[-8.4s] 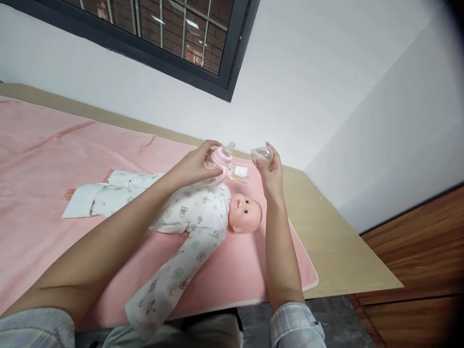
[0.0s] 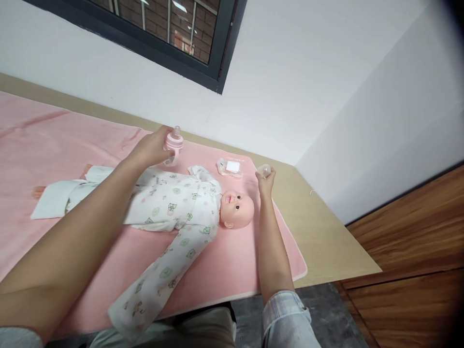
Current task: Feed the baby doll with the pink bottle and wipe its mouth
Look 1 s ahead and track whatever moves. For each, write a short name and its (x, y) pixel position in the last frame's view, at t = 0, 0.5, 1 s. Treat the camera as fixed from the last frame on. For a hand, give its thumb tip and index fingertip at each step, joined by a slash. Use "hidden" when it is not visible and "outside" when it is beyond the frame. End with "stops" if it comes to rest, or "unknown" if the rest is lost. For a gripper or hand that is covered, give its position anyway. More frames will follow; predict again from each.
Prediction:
pink baby bottle: (173, 146) (162, 156) (160, 157)
clear bottle cap: (265, 171) (254, 186) (254, 187)
left hand: (175, 150)/(173, 133) (164, 159)/(158, 145) (174, 152)/(146, 141)
right hand: (258, 172)/(269, 165) (250, 189)/(258, 181) (257, 182)/(262, 179)

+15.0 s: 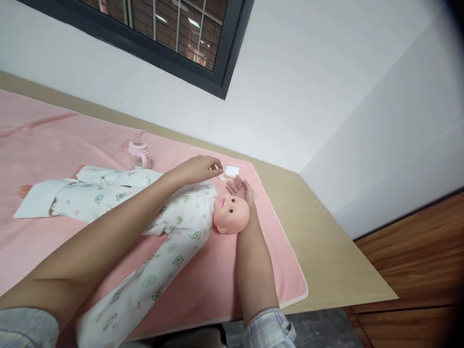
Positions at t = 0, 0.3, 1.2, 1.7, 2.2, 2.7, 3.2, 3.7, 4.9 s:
white folded wipe: (232, 171) (232, 171) (224, 159) (219, 163) (206, 206) (208, 207) (208, 206) (209, 202) (215, 205)
left hand: (223, 171)/(222, 173) (219, 169)/(217, 171) (220, 148)/(218, 158) (220, 155)/(211, 162) (219, 203)/(214, 205) (220, 204)/(221, 205) (215, 202)/(217, 204) (216, 196)/(220, 197) (221, 199)/(226, 204)
right hand: (243, 179)/(237, 176) (245, 177)/(238, 175) (243, 163)/(233, 161) (254, 167)/(242, 165) (245, 182)/(237, 177) (240, 184)/(233, 181) stops

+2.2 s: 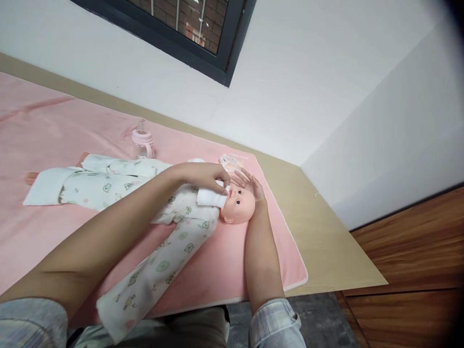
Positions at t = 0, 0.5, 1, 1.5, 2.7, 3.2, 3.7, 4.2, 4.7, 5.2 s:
white folded wipe: (212, 197) (213, 198) (212, 197) (213, 193) (219, 196) (220, 193) (215, 194) stops
left hand: (228, 194)/(222, 196) (227, 195)/(227, 196) (222, 193)/(223, 196) (222, 187)/(226, 188) (228, 190)/(233, 195) (227, 187)/(233, 191) (223, 187)/(227, 191) (223, 193)/(226, 196) stops

